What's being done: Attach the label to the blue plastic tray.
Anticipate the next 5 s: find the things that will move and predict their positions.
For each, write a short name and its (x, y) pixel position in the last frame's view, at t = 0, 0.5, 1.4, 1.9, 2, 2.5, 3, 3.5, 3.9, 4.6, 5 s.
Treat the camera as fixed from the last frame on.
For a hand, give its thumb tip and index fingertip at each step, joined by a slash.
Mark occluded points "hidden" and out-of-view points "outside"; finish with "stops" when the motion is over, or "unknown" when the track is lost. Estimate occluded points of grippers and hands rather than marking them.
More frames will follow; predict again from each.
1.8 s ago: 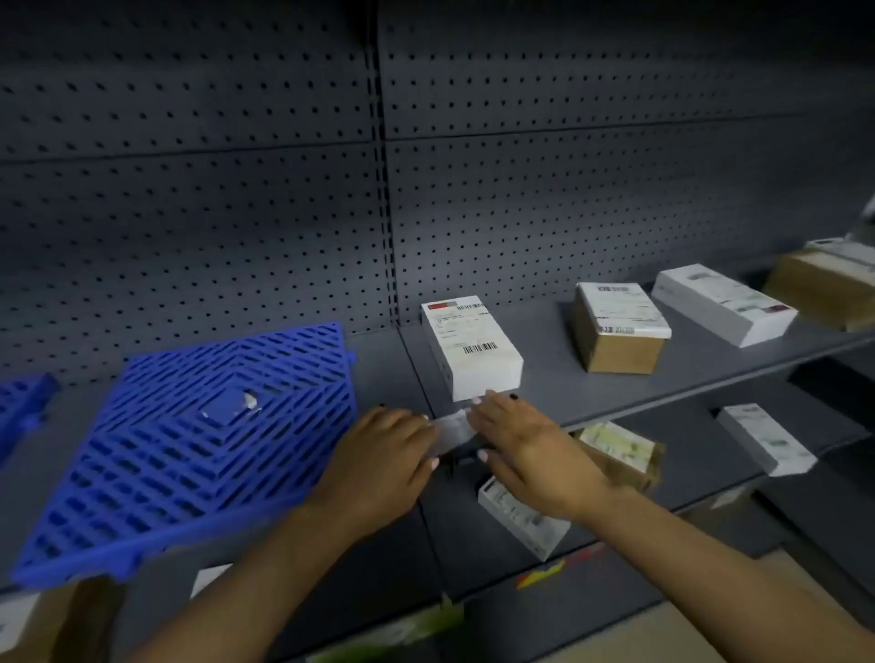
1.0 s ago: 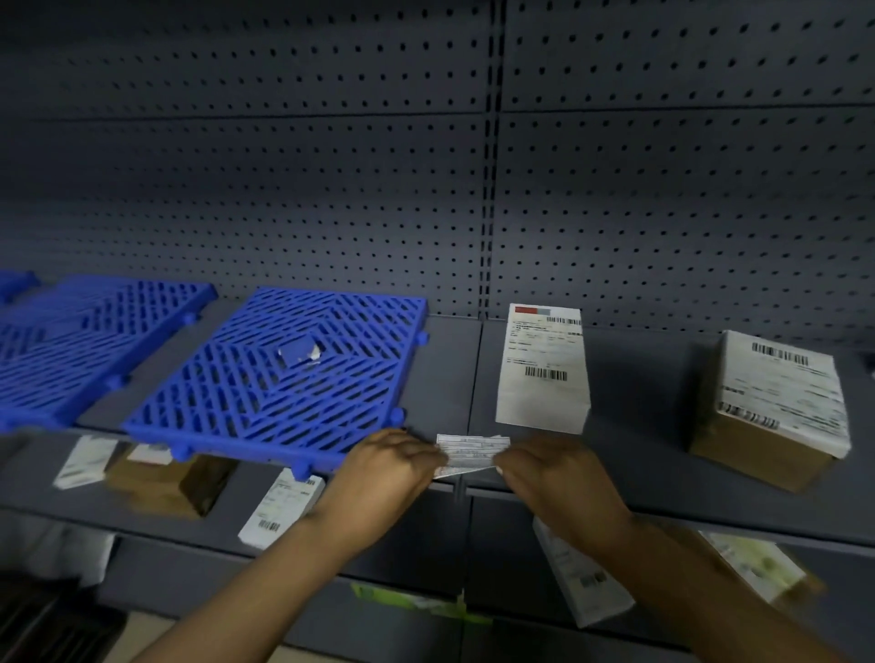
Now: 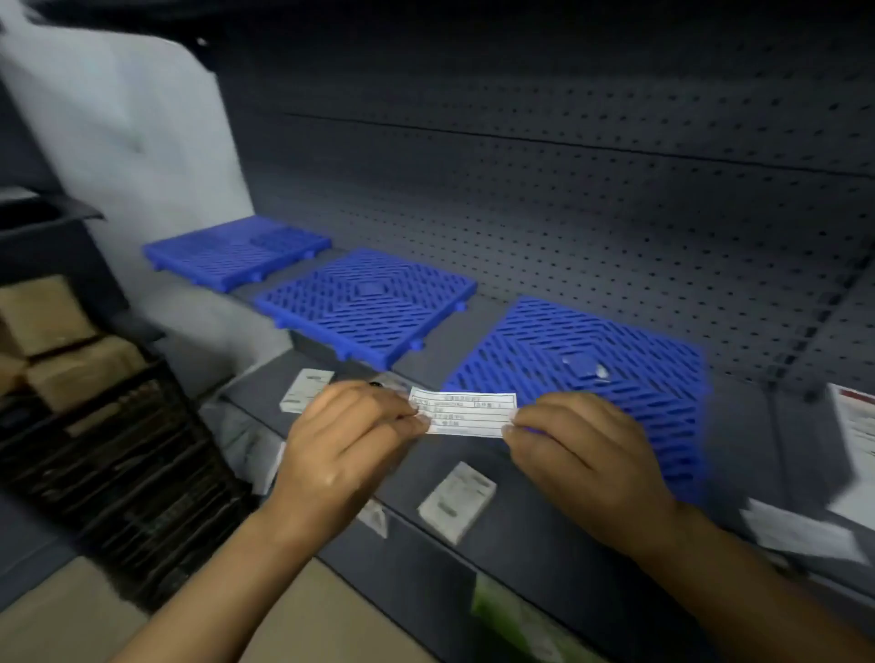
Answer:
white paper label: (463, 413) (157, 382) (175, 269) (188, 256) stops
left hand: (411, 419)/(417, 413) (89, 398)/(107, 385) (140, 275)/(153, 267) (160, 253)/(174, 251) (165, 259)/(178, 256) (175, 259)/(184, 258) (169, 247)/(185, 240) (247, 299)/(270, 281) (360, 402)/(398, 381) (684, 492)/(726, 485) (790, 506)/(814, 498)
right hand: (515, 429)/(511, 417) (193, 397)/(183, 383) (190, 271)/(195, 276) (200, 267)/(197, 267) (194, 264)/(194, 268) (190, 266)/(198, 264) (190, 258)/(203, 253) (267, 323)/(282, 315) (387, 446)/(408, 435) (780, 586)/(799, 581) outside

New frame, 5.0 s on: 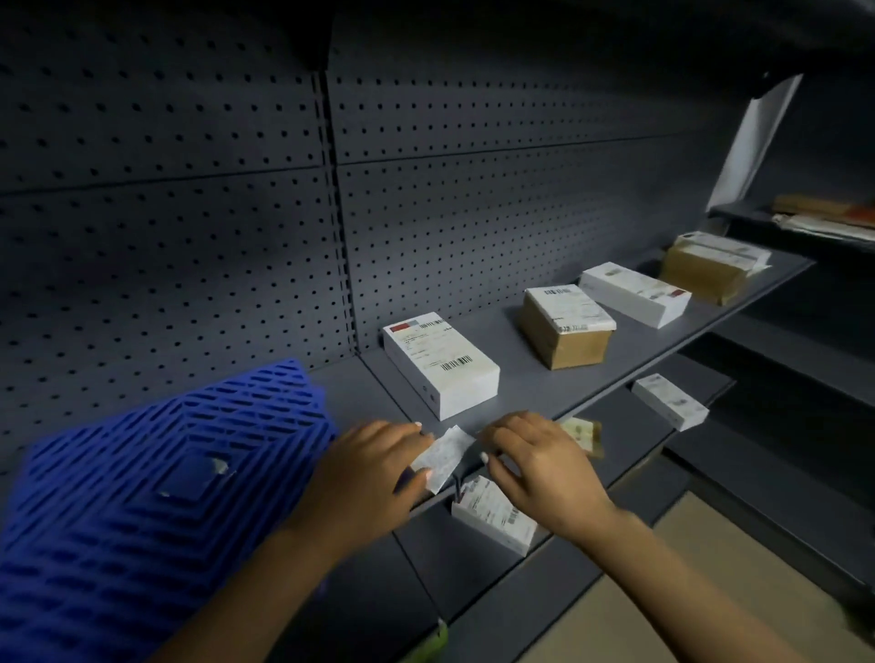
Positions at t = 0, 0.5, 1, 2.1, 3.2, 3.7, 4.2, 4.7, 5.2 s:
white paper label: (443, 455) (448, 448) (446, 447) outside hidden outside outside outside outside
left hand: (427, 469)/(431, 441) (454, 470)/(437, 485) (437, 478)/(442, 472) unknown
right hand: (489, 452)/(488, 448) (475, 448)/(460, 446) (472, 437)/(471, 445) outside outside outside outside outside (201, 599)/(199, 566)

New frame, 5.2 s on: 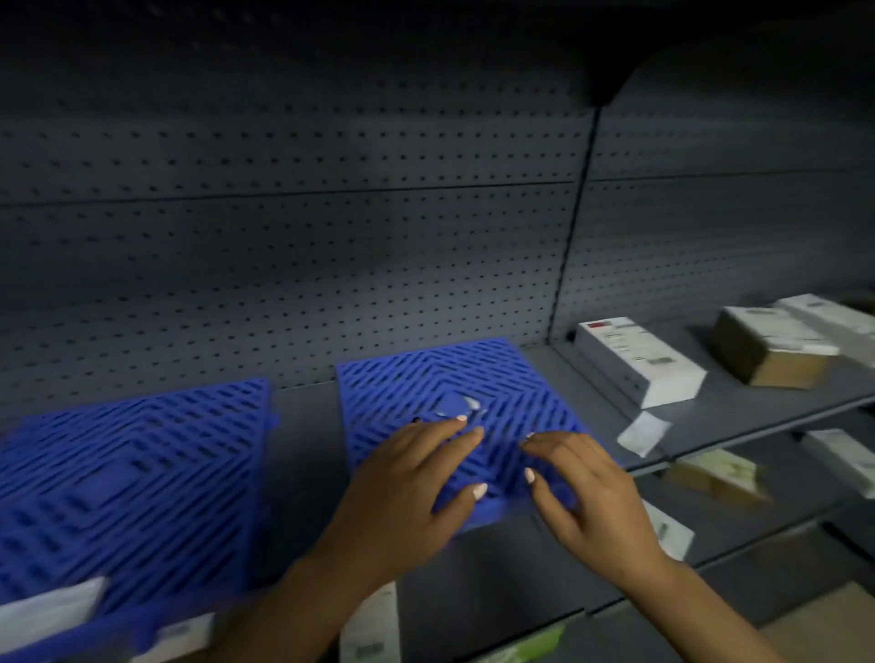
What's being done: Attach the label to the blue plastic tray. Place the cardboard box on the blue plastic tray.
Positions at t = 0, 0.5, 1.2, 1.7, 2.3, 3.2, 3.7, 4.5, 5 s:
white paper label: (643, 433) (643, 433) (654, 456) (541, 473) (484, 487) (508, 492) stops
cardboard box with white-covered top: (772, 346) (772, 346) (772, 346) (772, 346) (772, 346) (772, 346) (772, 346) (772, 346) (763, 329)
left hand: (481, 482)/(476, 430) (680, 448)/(668, 411) (634, 501)/(649, 482) (525, 489)/(520, 479) (470, 516)/(469, 506) (502, 509)/(489, 466) (746, 475)/(715, 427) outside (841, 362)/(784, 338)
right hand: (531, 469)/(522, 450) (703, 439)/(683, 421) (688, 461)/(669, 457) (579, 476)/(567, 472) (514, 494)/(510, 485) (577, 500)/(577, 467) (807, 477)/(793, 436) outside outside

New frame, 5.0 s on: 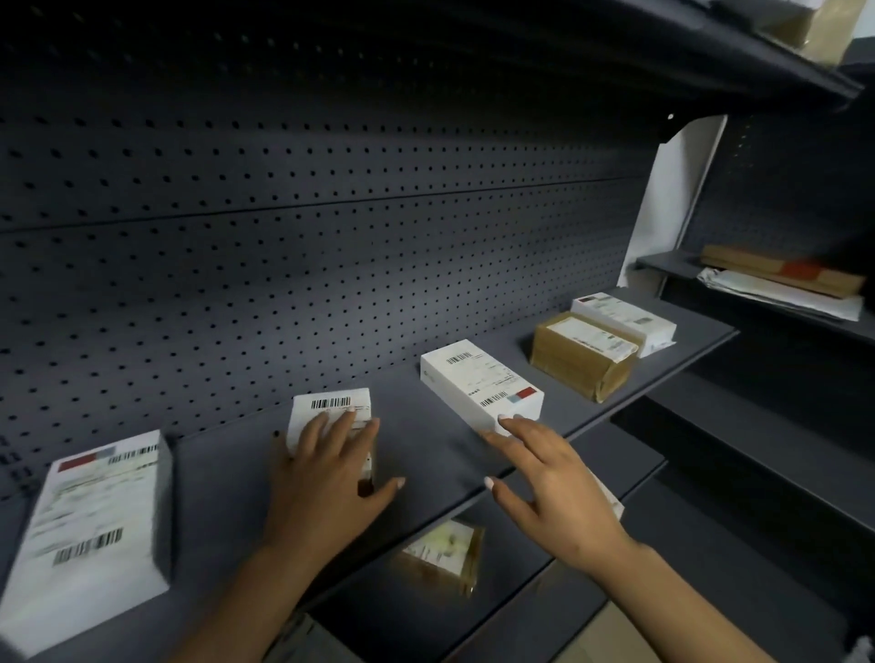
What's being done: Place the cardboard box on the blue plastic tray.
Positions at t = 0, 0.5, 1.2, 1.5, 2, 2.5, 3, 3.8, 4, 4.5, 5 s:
cardboard box with white-covered top: (331, 431) (454, 355) (514, 349) (512, 356) (435, 431) hidden hidden hidden hidden hidden hidden
brown cardboard box with shipping label: (584, 354) (584, 354) (563, 352) (563, 356) (488, 361) outside hidden hidden hidden hidden hidden
left hand: (399, 481)/(367, 436) (513, 392)/(485, 353) (574, 384)/(529, 349) (560, 402)/(525, 349) (516, 482)/(443, 410) unknown
right hand: (490, 478)/(488, 433) (568, 394)/(557, 358) (600, 379)/(585, 339) (597, 381)/(586, 342) (554, 424)/(540, 351) unknown

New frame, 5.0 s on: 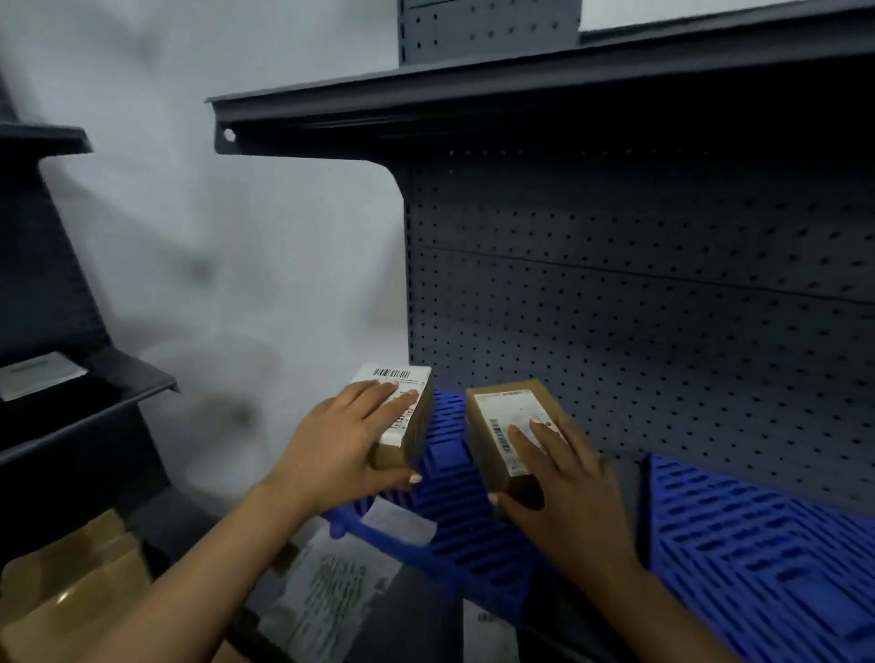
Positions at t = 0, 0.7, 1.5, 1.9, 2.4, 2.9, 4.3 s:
cardboard box with white-covered top: (394, 410) (400, 410) (399, 438) stops
brown cardboard box with shipping label: (515, 435) (494, 436) (508, 446) stops
left hand: (419, 475)/(411, 391) (410, 478)/(420, 407) outside unknown
right hand: (491, 492)/(515, 439) (461, 480)/(490, 429) unknown

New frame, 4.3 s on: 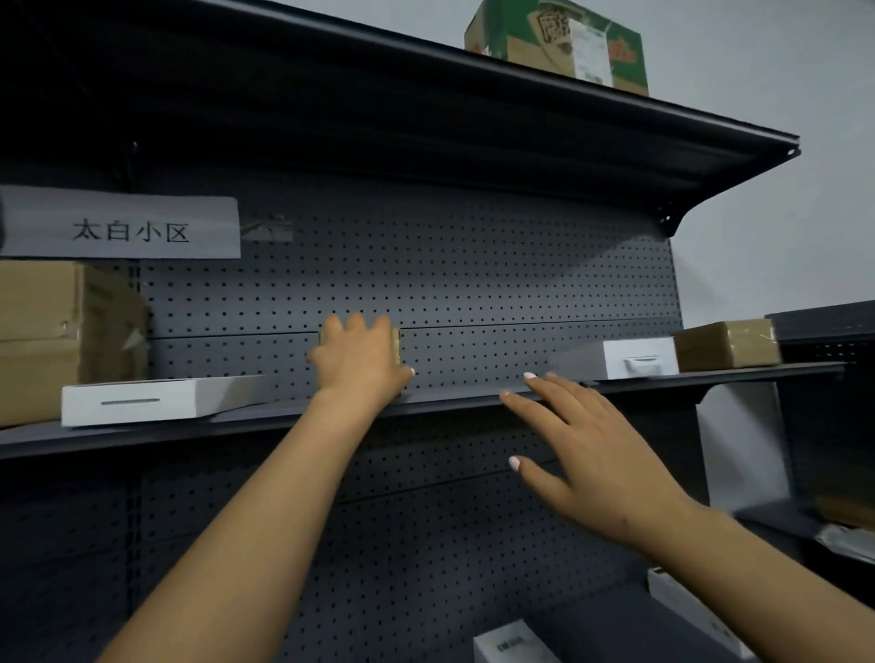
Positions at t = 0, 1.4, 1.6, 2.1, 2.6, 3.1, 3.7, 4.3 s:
small taped cardboard box: (361, 353) (682, 324) (671, 336) (674, 335) (732, 375) (676, 580) hidden hidden
taped cardboard box with barcode label: (727, 344) (727, 344) (744, 340) (739, 331) (854, 365) outside hidden hidden
left hand: (415, 367)/(382, 331) (743, 363)/(722, 317) (730, 368)/(706, 326) (736, 367)/(710, 324) (843, 415)/(795, 365) outside/(797, 595) unknown
right hand: (515, 457)/(508, 396) (783, 354)/(764, 324) (739, 346)/(737, 307) (735, 346)/(742, 316) (864, 413)/outside outside unknown

